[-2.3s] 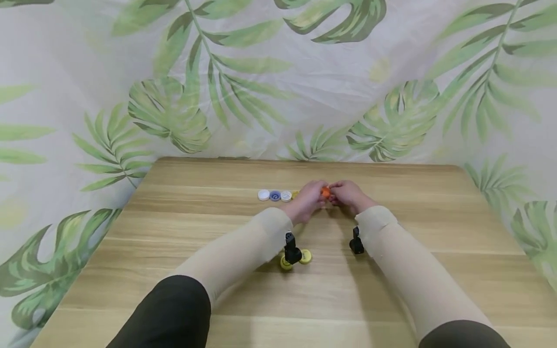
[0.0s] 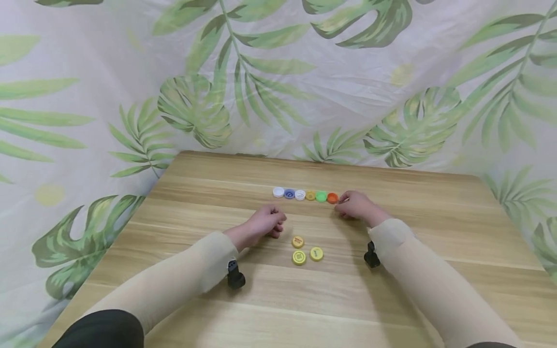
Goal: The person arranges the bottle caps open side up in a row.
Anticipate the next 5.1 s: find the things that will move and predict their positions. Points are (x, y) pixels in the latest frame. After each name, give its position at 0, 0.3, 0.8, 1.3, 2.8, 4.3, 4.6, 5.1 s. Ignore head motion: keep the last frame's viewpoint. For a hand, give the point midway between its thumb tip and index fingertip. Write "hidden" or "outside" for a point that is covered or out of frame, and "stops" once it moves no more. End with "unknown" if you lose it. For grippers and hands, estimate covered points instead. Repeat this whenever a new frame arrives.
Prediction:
amber bottle cap: (298, 242) (298, 242) (304, 239) (305, 227) (311, 196) (340, 183) (345, 187) (351, 193)
left hand: (275, 216) (278, 226) (287, 226) (291, 223) (298, 192) (325, 177) (332, 181) (342, 186)
right hand: (325, 207) (307, 219) (300, 227) (298, 227) (305, 196) (333, 180) (338, 182) (343, 187)

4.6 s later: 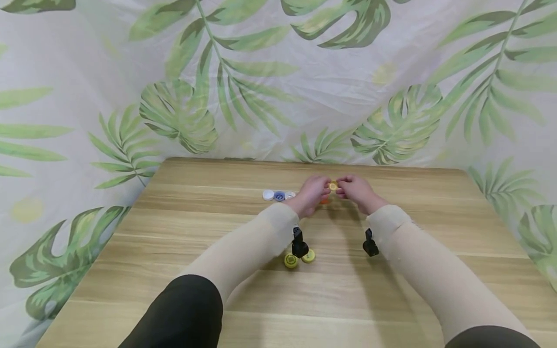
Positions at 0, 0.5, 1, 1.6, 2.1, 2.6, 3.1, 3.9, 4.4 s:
amber bottle cap: (333, 187) (339, 192) (341, 195) (341, 197) (333, 198) stops
yellow bottle cap: (309, 255) (309, 255) (309, 255) (309, 255) (309, 255) (309, 255) (308, 254) (310, 225) (308, 216)
left hand: (321, 181) (330, 187) (333, 188) (330, 190) (304, 180) (295, 202) (294, 229) (296, 221) (294, 213)
right hand: (327, 182) (332, 187) (333, 193) (333, 194) (326, 194) (328, 201) (298, 252) (302, 228) (301, 216)

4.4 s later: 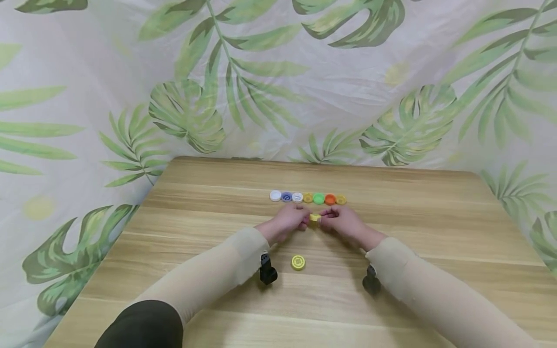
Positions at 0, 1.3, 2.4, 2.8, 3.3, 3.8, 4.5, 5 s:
yellow bottle cap: (315, 217) (322, 202) (345, 188) (354, 192) (361, 200) (359, 200) (352, 200) (352, 200)
left hand: (301, 214) (308, 196) (328, 182) (341, 186) (350, 191) (351, 192) (312, 198) (283, 215)
right hand: (309, 218) (315, 198) (339, 186) (347, 189) (349, 196) (349, 199) (345, 196) (342, 211)

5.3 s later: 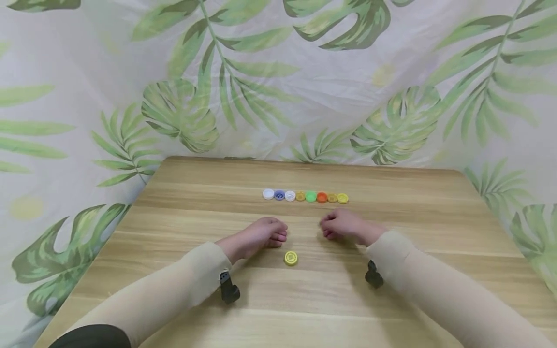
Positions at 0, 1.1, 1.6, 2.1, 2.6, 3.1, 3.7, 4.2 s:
yellow bottle cap with ring logo: (291, 258) (297, 238) (302, 228) (303, 219) (306, 211) (321, 200) (340, 190) (350, 190)
left hand: (276, 228) (284, 229) (289, 226) (292, 219) (293, 208) (306, 195) (324, 184) (334, 183)
right hand: (310, 226) (290, 238) (294, 230) (296, 222) (299, 209) (314, 196) (333, 186) (342, 186)

